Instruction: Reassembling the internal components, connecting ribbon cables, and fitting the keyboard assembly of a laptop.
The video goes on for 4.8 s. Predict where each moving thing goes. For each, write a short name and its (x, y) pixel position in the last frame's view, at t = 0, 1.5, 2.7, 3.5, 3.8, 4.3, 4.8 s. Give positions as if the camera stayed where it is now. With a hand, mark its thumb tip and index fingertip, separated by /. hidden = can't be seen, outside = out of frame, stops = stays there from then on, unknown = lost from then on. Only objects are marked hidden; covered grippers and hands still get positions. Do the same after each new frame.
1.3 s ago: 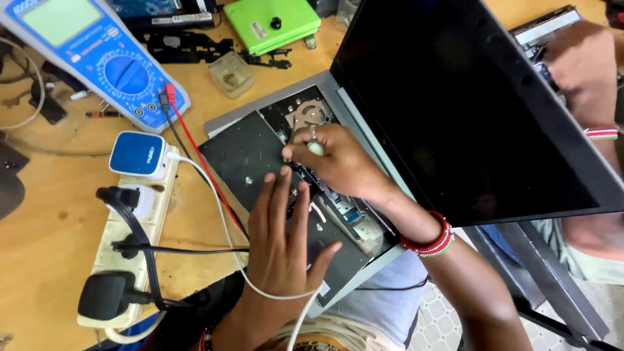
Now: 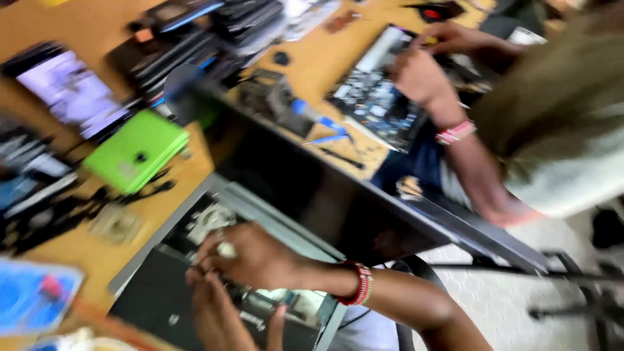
black laptop keyboard assembly: (190, 314) (187, 335) (191, 335) stops
left hand: (281, 307)/(209, 278) (225, 297)/(195, 278) (248, 309)/(209, 281) (252, 307)/(209, 282) stops
right hand: (206, 261)/(198, 264) (208, 257)/(198, 260) (212, 274)/(186, 263) (225, 273)/(190, 261) (232, 275)/(190, 262) (226, 274)/(188, 264) (222, 275)/(188, 264)

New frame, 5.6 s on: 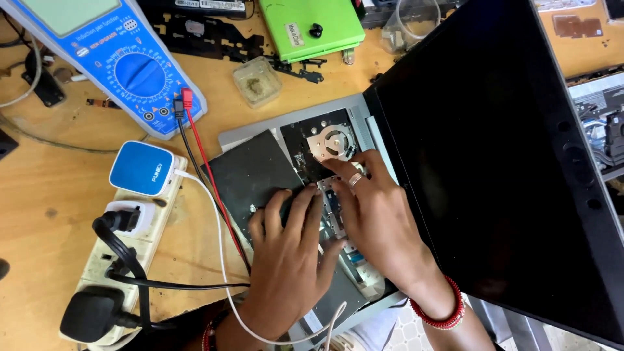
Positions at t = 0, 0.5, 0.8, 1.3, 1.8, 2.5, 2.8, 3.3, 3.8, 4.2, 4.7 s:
white-handled screwdriver: (358, 171) (356, 170) (356, 169) (355, 169) (355, 169) (349, 192) (345, 185) (354, 183) (373, 217) (361, 214) (351, 200)
thin black ribbon cable: hidden hidden hidden hidden hidden hidden (311, 171) (317, 175) (335, 213) (323, 202) (318, 196)
left hand: (344, 242)/(321, 195) (339, 228)/(324, 200) (339, 225)/(318, 188) (341, 227)/(319, 188) (340, 221)/(313, 177) (343, 225)/(321, 186) (344, 233)/(323, 191) (340, 235)/(315, 190) (321, 220)/(324, 224) (324, 207)/(317, 218) (322, 208)/(324, 206)
right hand: (340, 181)/(326, 160) (340, 180)/(325, 162) (339, 179)/(324, 162) (338, 179)/(324, 163) (339, 180)/(323, 163) (325, 177)/(325, 190) (321, 173)/(315, 183) (333, 170)/(327, 173) (352, 204)/(350, 199) (331, 201)/(323, 200) (323, 191)/(316, 193)

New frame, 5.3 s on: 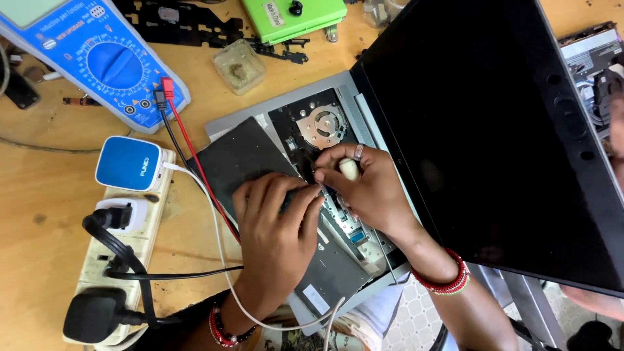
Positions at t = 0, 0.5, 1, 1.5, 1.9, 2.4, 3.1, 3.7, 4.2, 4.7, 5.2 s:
white-handled screwdriver: (350, 172) (337, 158) (337, 158) (338, 157) (337, 157) (336, 157) (337, 157) (339, 154) (336, 156) (346, 164) (335, 161)
left hand: (320, 193)/(320, 187) (313, 195)/(300, 162) (296, 195)/(299, 157) (301, 188)/(294, 158) (286, 197)/(303, 171) (281, 224)/(309, 183) (272, 200)/(290, 179) (275, 203)/(295, 184) (274, 219)/(303, 190) stops
right hand: (313, 170)/(319, 167) (307, 156)/(323, 149) (305, 158)/(325, 150) (305, 153)/(329, 149) (305, 153)/(327, 149) (304, 154)/(324, 150) (306, 154)/(327, 151) (306, 153)/(330, 148) (303, 154)/(326, 151) (328, 156)/(315, 148) (326, 168)/(304, 165)

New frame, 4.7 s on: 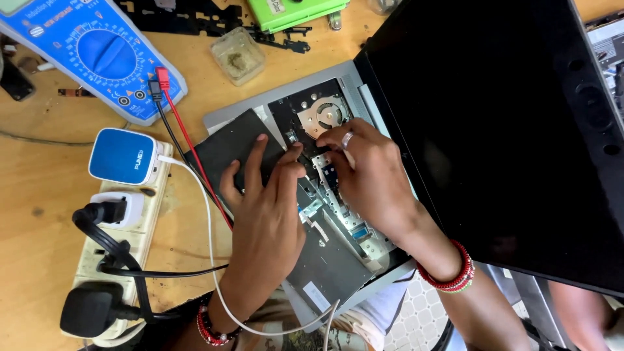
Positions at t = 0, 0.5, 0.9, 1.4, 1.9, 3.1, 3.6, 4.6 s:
white-handled screwdriver: (349, 158) (338, 155) (339, 158) (341, 162) (342, 151) (332, 135) (332, 133) (341, 146)
thin black ribbon cable: (310, 161) (309, 168) (310, 173) (307, 170) (307, 167) (305, 170) (307, 174) (302, 172)
left hand: (273, 212)/(303, 183) (274, 210)/(304, 181) (274, 211)/(302, 175) (298, 188)/(298, 167) (308, 191)/(304, 174) (305, 188)/(289, 169) (310, 187)/(282, 150) (285, 175)/(273, 130)
right hand: (331, 150)/(317, 141) (328, 162)/(305, 159) (334, 165)/(314, 166) (317, 153)/(306, 151) (308, 147)/(307, 141) (297, 145)/(309, 128) (297, 151)/(314, 135) (297, 151)/(319, 136)

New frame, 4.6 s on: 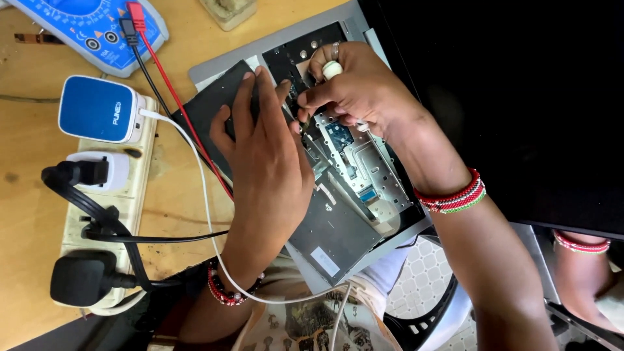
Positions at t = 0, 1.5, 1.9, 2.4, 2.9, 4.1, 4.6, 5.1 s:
left hand: (284, 128)/(269, 73) (288, 130)/(268, 78) (288, 126)/(264, 75) (288, 127)/(264, 77) (288, 128)/(264, 78) (292, 129)/(262, 78) (292, 130)/(264, 78) (284, 141)/(270, 71)

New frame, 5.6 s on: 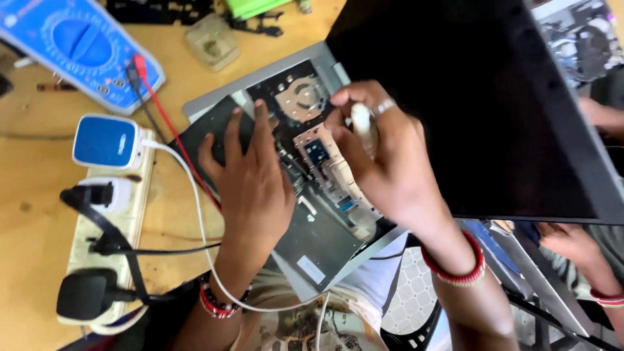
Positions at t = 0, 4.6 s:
white-handled screwdriver: (364, 127) (229, 74)
right hand: (336, 126)/(335, 102) outside

